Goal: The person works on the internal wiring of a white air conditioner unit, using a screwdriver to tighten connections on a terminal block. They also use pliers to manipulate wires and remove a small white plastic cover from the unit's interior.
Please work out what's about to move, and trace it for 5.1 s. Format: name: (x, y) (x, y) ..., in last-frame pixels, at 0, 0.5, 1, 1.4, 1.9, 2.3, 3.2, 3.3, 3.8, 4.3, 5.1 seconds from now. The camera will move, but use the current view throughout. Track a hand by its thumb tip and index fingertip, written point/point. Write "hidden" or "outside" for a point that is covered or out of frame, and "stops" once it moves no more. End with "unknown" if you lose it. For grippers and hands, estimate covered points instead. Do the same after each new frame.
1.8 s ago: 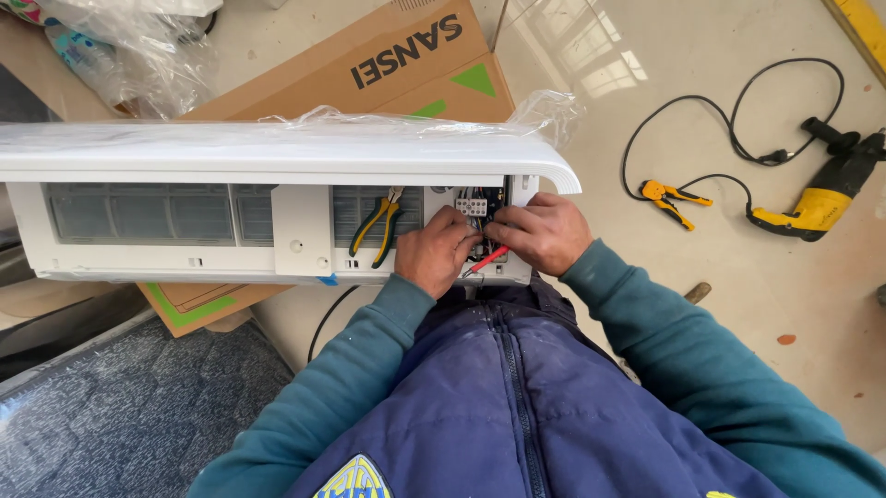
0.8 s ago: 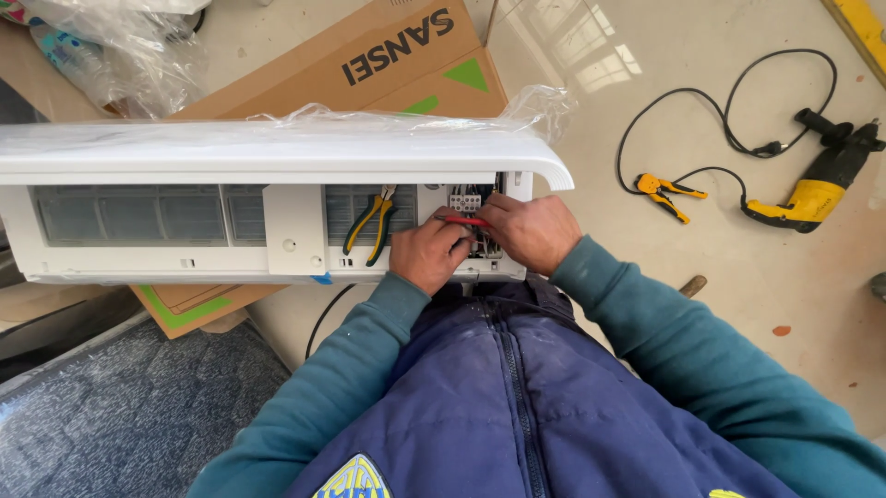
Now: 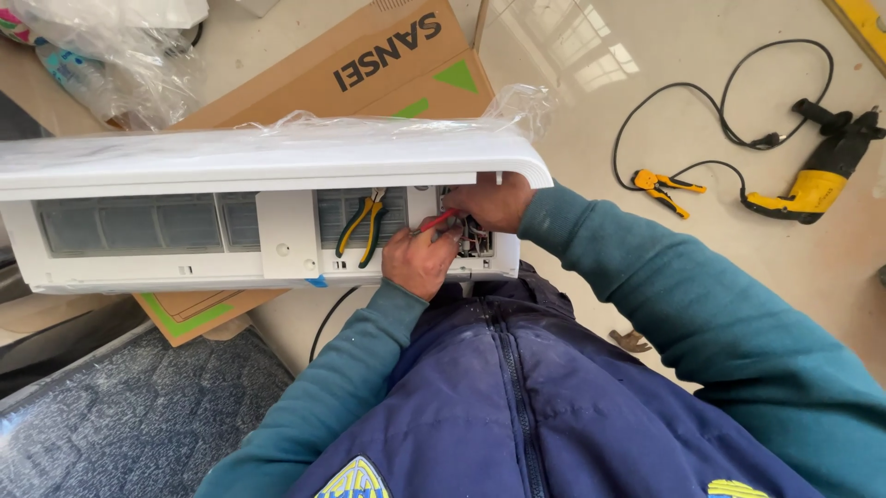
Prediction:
red and yellow screwdriver: (444, 217) (521, 203) (517, 193) (518, 194) (521, 196) (522, 197) (520, 199) (518, 199) (513, 198) (524, 231) (464, 224)
left hand: (452, 241)/(457, 229) (466, 241)/(457, 239) (467, 227)/(461, 230) (468, 230)/(459, 230) (470, 228)/(464, 227) (471, 226)/(462, 226) (464, 231)/(459, 222) (464, 229)/(458, 220) (462, 226)/(460, 216) (460, 228)/(454, 216) (473, 224)/(469, 215)
right hand: (459, 217)/(449, 212) (509, 213)/(503, 199) (507, 207)/(504, 198) (506, 204)/(503, 188) (509, 206)/(503, 188) (510, 205)/(505, 188) (507, 204)/(508, 192) (506, 206)/(506, 193) (507, 211)/(505, 192) (541, 252)/(529, 226) (489, 241)/(477, 215)

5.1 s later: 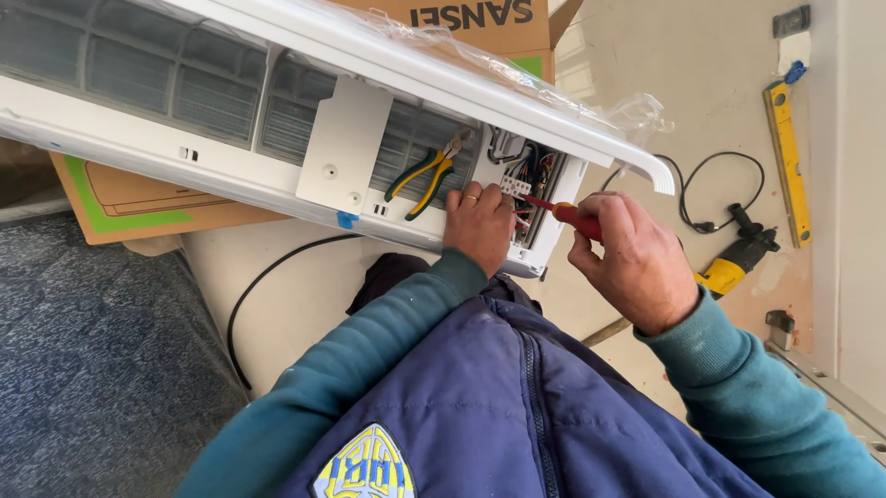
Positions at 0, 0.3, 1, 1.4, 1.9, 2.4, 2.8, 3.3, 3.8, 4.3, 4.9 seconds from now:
left hand: (511, 215)/(508, 204) (513, 212)/(508, 205) (514, 215)/(509, 208) (514, 214)/(509, 210) (516, 216)/(512, 209) (517, 214)/(513, 207) (518, 217)/(514, 212) (517, 214)/(513, 208) (519, 217)/(513, 212) (532, 222)/(523, 213) (528, 225)/(533, 218)
right hand: (578, 237)/(587, 208) (562, 224)/(591, 203) (575, 221)/(619, 221) (570, 219)/(622, 222) (562, 247)/(577, 218) (574, 225)/(621, 216) (564, 246)/(581, 195) (562, 235)/(599, 226) (577, 236)/(575, 221) (588, 236)/(581, 208) (591, 246)/(593, 187)

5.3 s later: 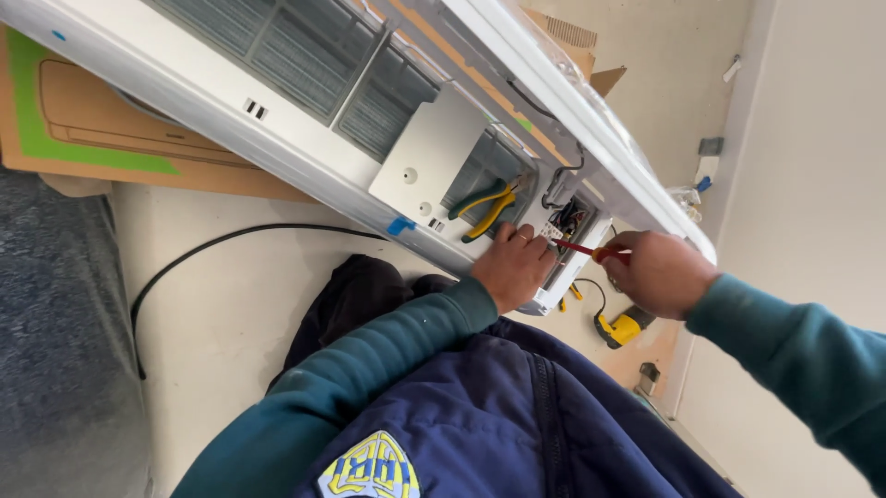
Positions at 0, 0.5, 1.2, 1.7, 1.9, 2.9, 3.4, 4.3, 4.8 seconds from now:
red and yellow screwdriver: (597, 255) (584, 260) (574, 293) (550, 280) (535, 281) (561, 266) (572, 288) (567, 289) (562, 289)
left hand: (543, 266)/(542, 259) (538, 270)/(538, 264) (534, 264)/(525, 260) (525, 267)/(521, 258) (524, 266)/(522, 259) (522, 264)/(527, 263) (517, 259)/(515, 257) (525, 259)/(526, 257) (529, 257)/(533, 256)
right hand: (612, 258)/(613, 256) (600, 273)/(587, 263) (557, 291)/(567, 275) (553, 275)/(551, 250) (549, 270)/(541, 259) (568, 265)/(566, 249) (564, 285)/(569, 276) (560, 287)/(565, 280) (557, 288)/(561, 282)

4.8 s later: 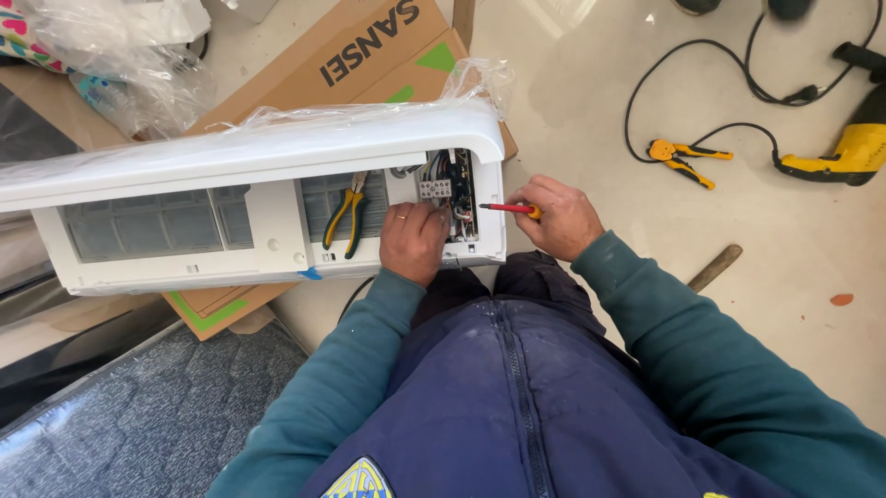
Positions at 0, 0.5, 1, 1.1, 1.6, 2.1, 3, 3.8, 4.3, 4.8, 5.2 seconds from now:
red and yellow screwdriver: (525, 210) (523, 209) (515, 208) (515, 208) (518, 204) (527, 194) (436, 201) (426, 209) (450, 208) (441, 201) (434, 214)
left hand: (445, 215)/(442, 213) (446, 211)/(447, 210) (451, 207)/(451, 203) (452, 208)/(451, 202) (451, 214)/(447, 210) (449, 208)/(447, 214) (460, 201)/(449, 203) (456, 203)/(442, 182) (467, 208)/(450, 174) (462, 211)/(452, 190) (468, 211)/(459, 190)
right hand: (519, 213)/(516, 205) (518, 215)/(515, 204) (513, 215)/(518, 203) (512, 215)/(517, 202) (513, 214)/(521, 202) (529, 222)/(533, 196) (461, 217)/(440, 190) (437, 231)/(429, 174) (425, 227)/(406, 200) (422, 222)/(402, 182) (445, 232)/(407, 200)

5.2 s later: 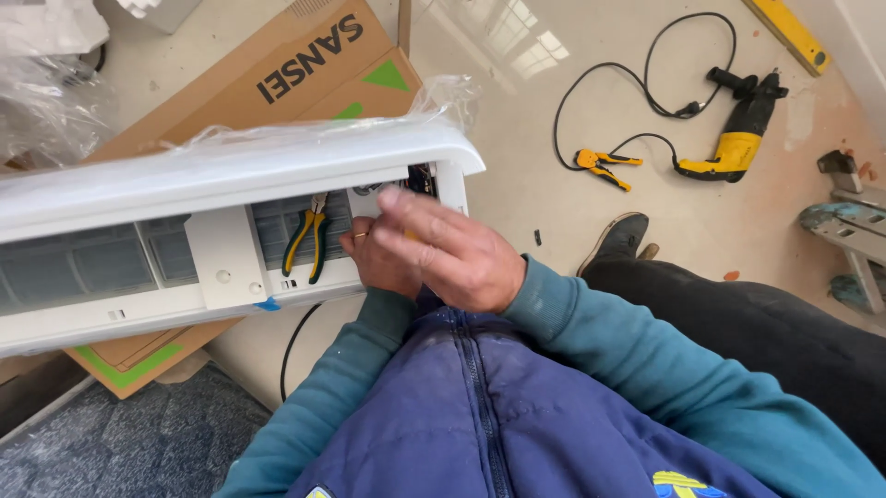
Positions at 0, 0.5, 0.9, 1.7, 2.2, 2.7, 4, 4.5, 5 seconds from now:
red and yellow screwdriver: (413, 232) (425, 226) (409, 221) (420, 230) (431, 246) (426, 247) (398, 229) (406, 230) (411, 225)
right hand: (422, 249)/(388, 219) (413, 252)/(394, 226) (396, 266)/(374, 221) (435, 248)/(393, 242) (427, 288)/(399, 239) (446, 270)/(391, 249) (433, 253)/(421, 234) (429, 257)/(435, 235) (441, 237)/(440, 225)

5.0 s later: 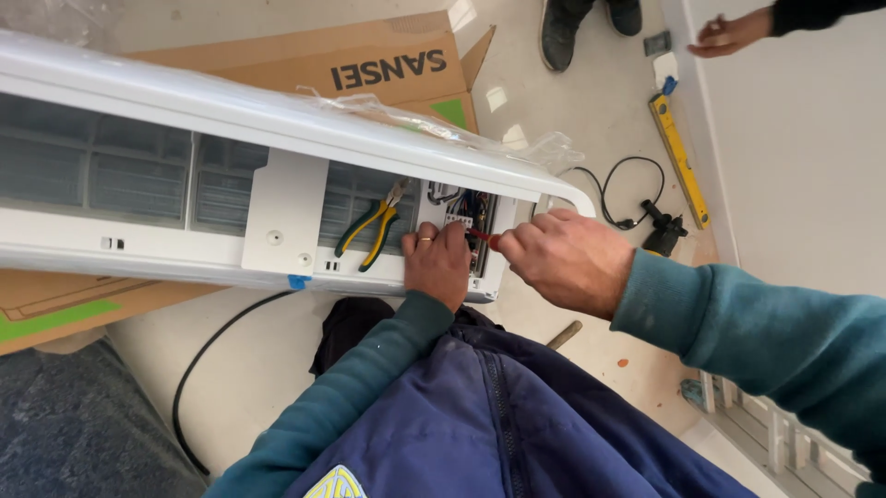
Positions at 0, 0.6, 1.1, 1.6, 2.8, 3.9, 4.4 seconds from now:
red and yellow screwdriver: (493, 241) (497, 241) (502, 243) (511, 242) (513, 243) (503, 233) (502, 232)
right hand: (521, 259)/(524, 249) (526, 255)/(522, 232) (509, 258)/(531, 251) (516, 246)/(518, 238) (513, 242)/(520, 238) (523, 259)/(519, 237) (512, 240)/(510, 235)

